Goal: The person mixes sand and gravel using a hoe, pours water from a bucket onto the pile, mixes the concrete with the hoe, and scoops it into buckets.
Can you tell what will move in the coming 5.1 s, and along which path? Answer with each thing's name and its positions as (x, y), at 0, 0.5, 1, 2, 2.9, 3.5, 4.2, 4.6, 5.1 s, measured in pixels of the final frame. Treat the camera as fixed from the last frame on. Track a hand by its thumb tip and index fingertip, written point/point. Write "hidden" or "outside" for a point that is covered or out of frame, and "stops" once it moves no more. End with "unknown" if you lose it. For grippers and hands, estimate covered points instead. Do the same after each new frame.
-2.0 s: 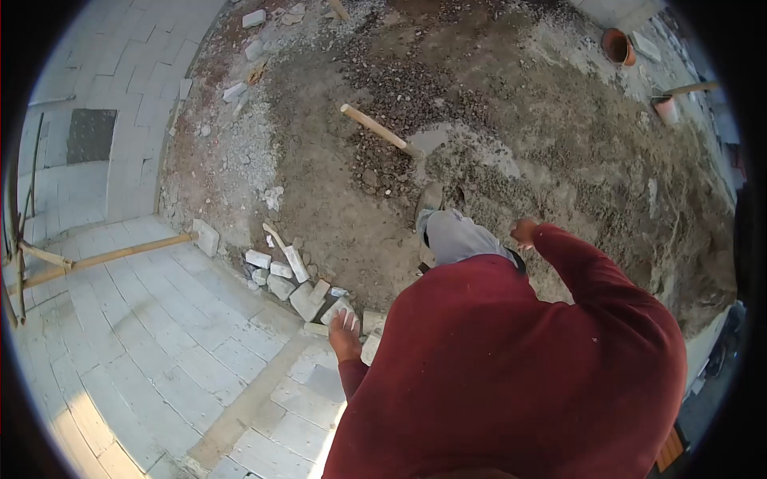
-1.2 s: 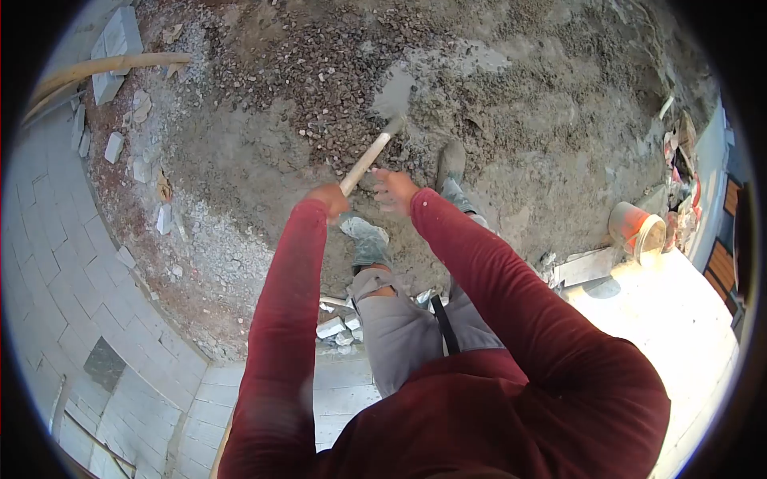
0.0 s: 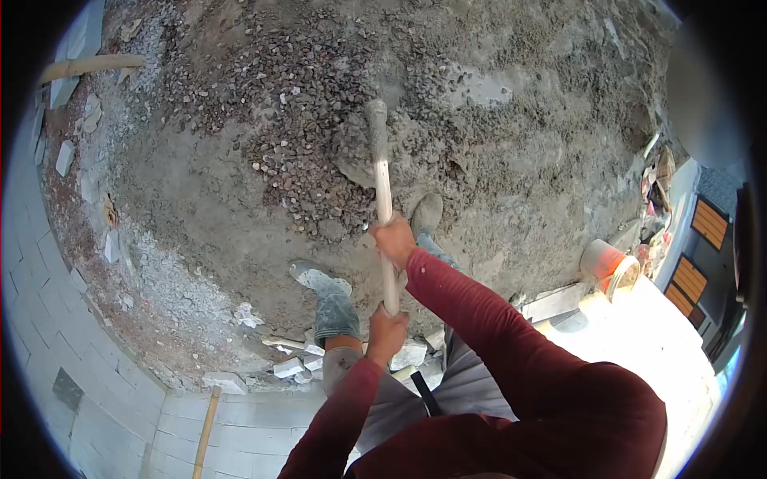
wooden-handled hoe: (382, 180) (331, 158) (347, 262) (314, 175) (302, 201) (213, 197) (408, 226) (309, 51) (437, 179)
left hand: (404, 314)/(396, 310) (383, 272)/(381, 270) (359, 271)/(364, 275) (339, 194)/(330, 196) (327, 207)/(325, 213) (242, 203)/(236, 208) (449, 256)/(429, 250) (337, 92)/(311, 89) (462, 218)/(449, 208)
right hand: (375, 228)/(380, 224) (331, 193)/(335, 195) (402, 336)/(407, 320) (366, 268)/(367, 259) (358, 272)/(361, 272) (280, 271)/(278, 267) (474, 319)/(470, 311) (347, 159)/(339, 156) (467, 283)/(464, 279)

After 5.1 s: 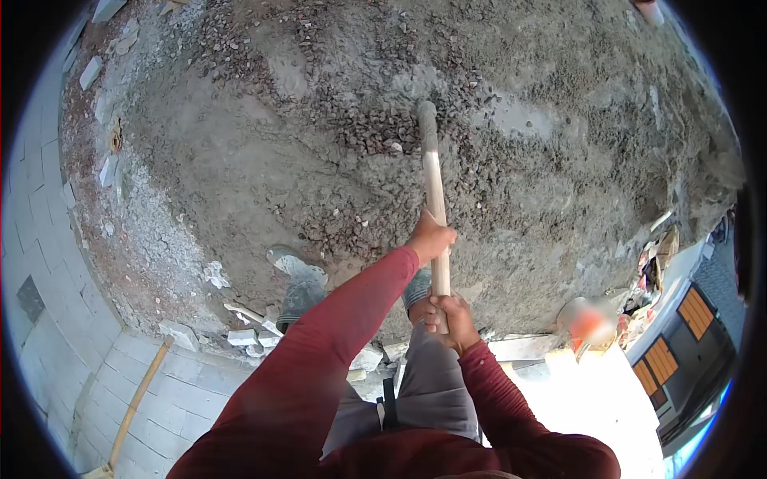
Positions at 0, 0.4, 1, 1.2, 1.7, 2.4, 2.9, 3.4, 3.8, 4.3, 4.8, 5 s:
wooden-handled hoe: (434, 189) (356, 85) (421, 206) (451, 181) (436, 166) (220, 63) (336, 177) (301, 243) (301, 230) (400, 234) (250, 138) (348, 180)
left hand: (447, 235)/(436, 221) (380, 125)/(359, 114) (441, 267)/(426, 253) (459, 272)/(441, 253) (437, 211)/(426, 199) (239, 69)/(232, 72) (369, 211)/(349, 201) (342, 269)/(339, 265) (321, 227)/(321, 229) (452, 285)/(440, 264) (279, 149)/(277, 151) (389, 210)/(385, 209)
right hand: (432, 303)/(430, 298) (366, 214)/(361, 200) (424, 331)/(422, 321) (433, 343)/(431, 328) (422, 260)/(419, 255) (224, 109)/(224, 108) (355, 258)/(354, 258) (394, 340)/(388, 330) (333, 282)/(337, 285) (489, 358)/(488, 342) (267, 188)/(269, 187) (384, 261)/(386, 260)

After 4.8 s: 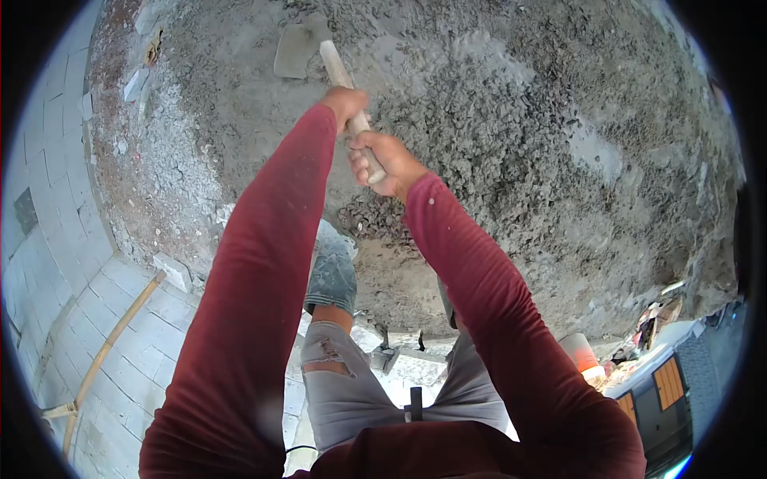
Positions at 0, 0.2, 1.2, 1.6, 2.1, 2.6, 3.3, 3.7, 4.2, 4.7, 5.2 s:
wooden-handled hoe: (338, 74) (452, 163) (149, 339) (164, 331) (38, 287) hidden outside outside outside outside (441, 15)
left hand: (366, 98)/(358, 100) (483, 211)/(472, 206) (129, 324)/(129, 331) (148, 329)/(149, 323) (66, 235)/(66, 240) outside outside/(293, 3) outside (319, 18)/(318, 21) outside (421, 54)/(414, 51)
right hand: (351, 141)/(352, 141) (476, 270)/(475, 269) (469, 449)/(468, 449) (429, 466)/(446, 455) unknown

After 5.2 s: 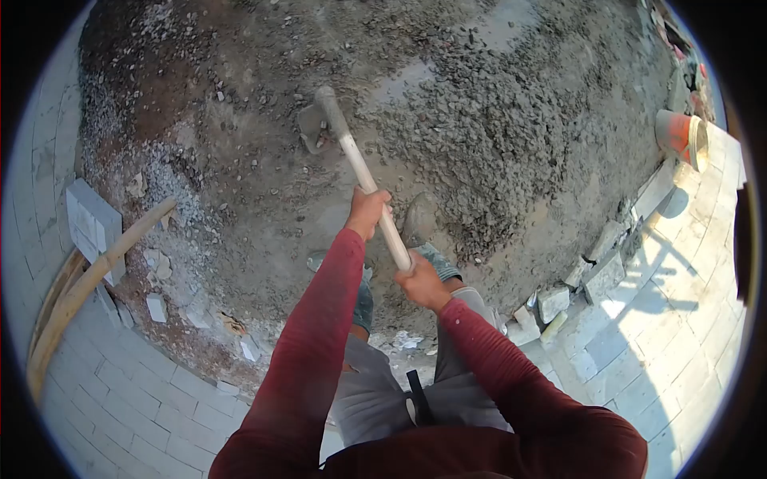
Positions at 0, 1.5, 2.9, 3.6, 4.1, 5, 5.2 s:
wooden-handled hoe: (356, 158) (456, 202) (481, 193) (461, 155) (613, 243) (580, 174) (504, 203)
left hand: (385, 190)/(379, 189) (445, 236)/(441, 235) (467, 230)/(456, 224) (457, 172)/(446, 170) (600, 268)/(598, 261) (564, 180)/(562, 179) (483, 213)/(479, 213)
right hand: (396, 273)/(401, 262) (394, 299)/(398, 294) (447, 278)/(445, 273) (456, 253)/(452, 249) (515, 314)/(518, 308) (506, 211)/(504, 208) (438, 262)/(431, 257)

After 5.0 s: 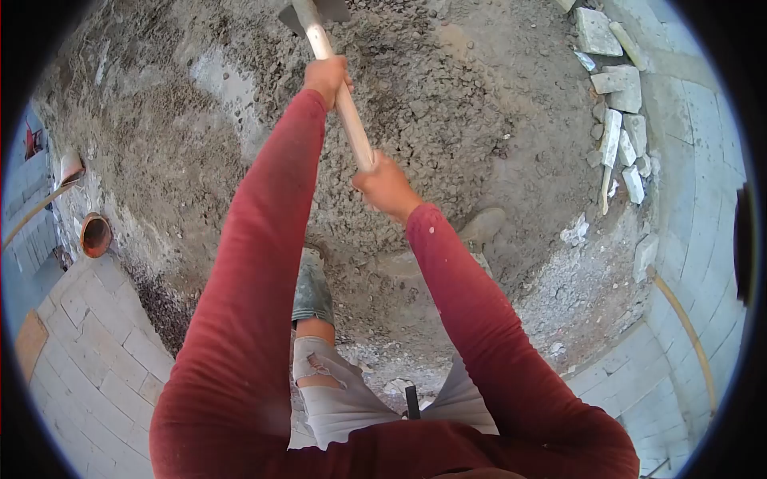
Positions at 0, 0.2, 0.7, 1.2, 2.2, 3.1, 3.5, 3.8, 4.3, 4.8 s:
wooden-handled hoe: (324, 54) (375, 160) (241, 43) (329, 159) (291, 172) (468, 83) (415, 164) (422, 209) (436, 181) (370, 20)
left hand: (346, 66)/(345, 70) (392, 180)/(391, 184) (264, 57)/(247, 62) (361, 198)/(345, 189) (312, 172)/(309, 180) (453, 189)/(446, 180) (396, 264)/(387, 254) (387, 347)/(387, 334) (411, 263)/(411, 263) (373, 159)/(367, 150)
right hand: (361, 191)/(369, 179) (389, 294)/(394, 284) (248, 129)/(252, 126) (341, 260)/(346, 254) (311, 264)/(314, 260) (447, 89)/(450, 89) (398, 172)/(400, 176) (398, 242)/(410, 237) (416, 184)/(418, 187) (350, 50)/(363, 47)

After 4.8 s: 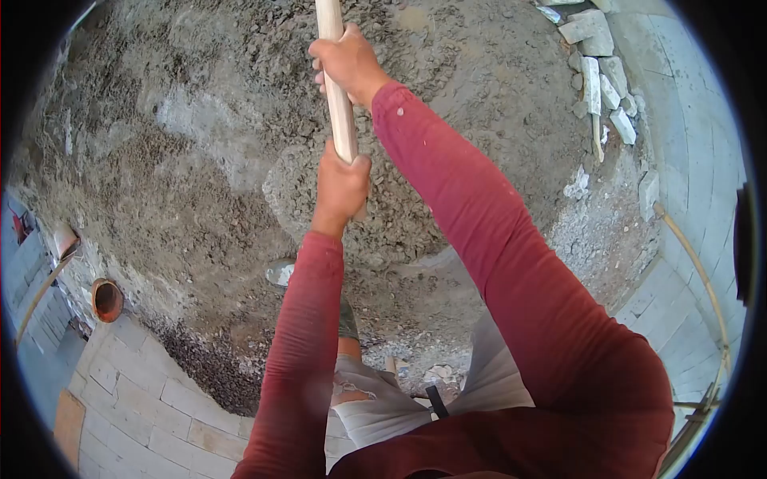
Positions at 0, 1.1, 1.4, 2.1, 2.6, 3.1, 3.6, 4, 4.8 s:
wooden-handled hoe: (330, 24) (273, 96) (286, 67) (387, 26) (456, 163) (471, 44) (471, 227) (336, 11) (361, 269)
left hand: (368, 168)/(359, 159) (300, 97)/(284, 103) (307, 85)/(294, 90) (417, 77)/(393, 74) (466, 211)/(454, 207) (474, 95)/(452, 82) (475, 284)/(464, 272) (355, 48)/(326, 46) (415, 294)/(401, 286)
right hand: (316, 60)/(329, 54) (333, 224)/(328, 210) (293, 128)/(294, 130) (408, 143)/(402, 135) (446, 262)/(445, 258) (468, 142)/(464, 135) (445, 336)/(446, 324) (337, 88)/(332, 85) (460, 362)/(459, 341)

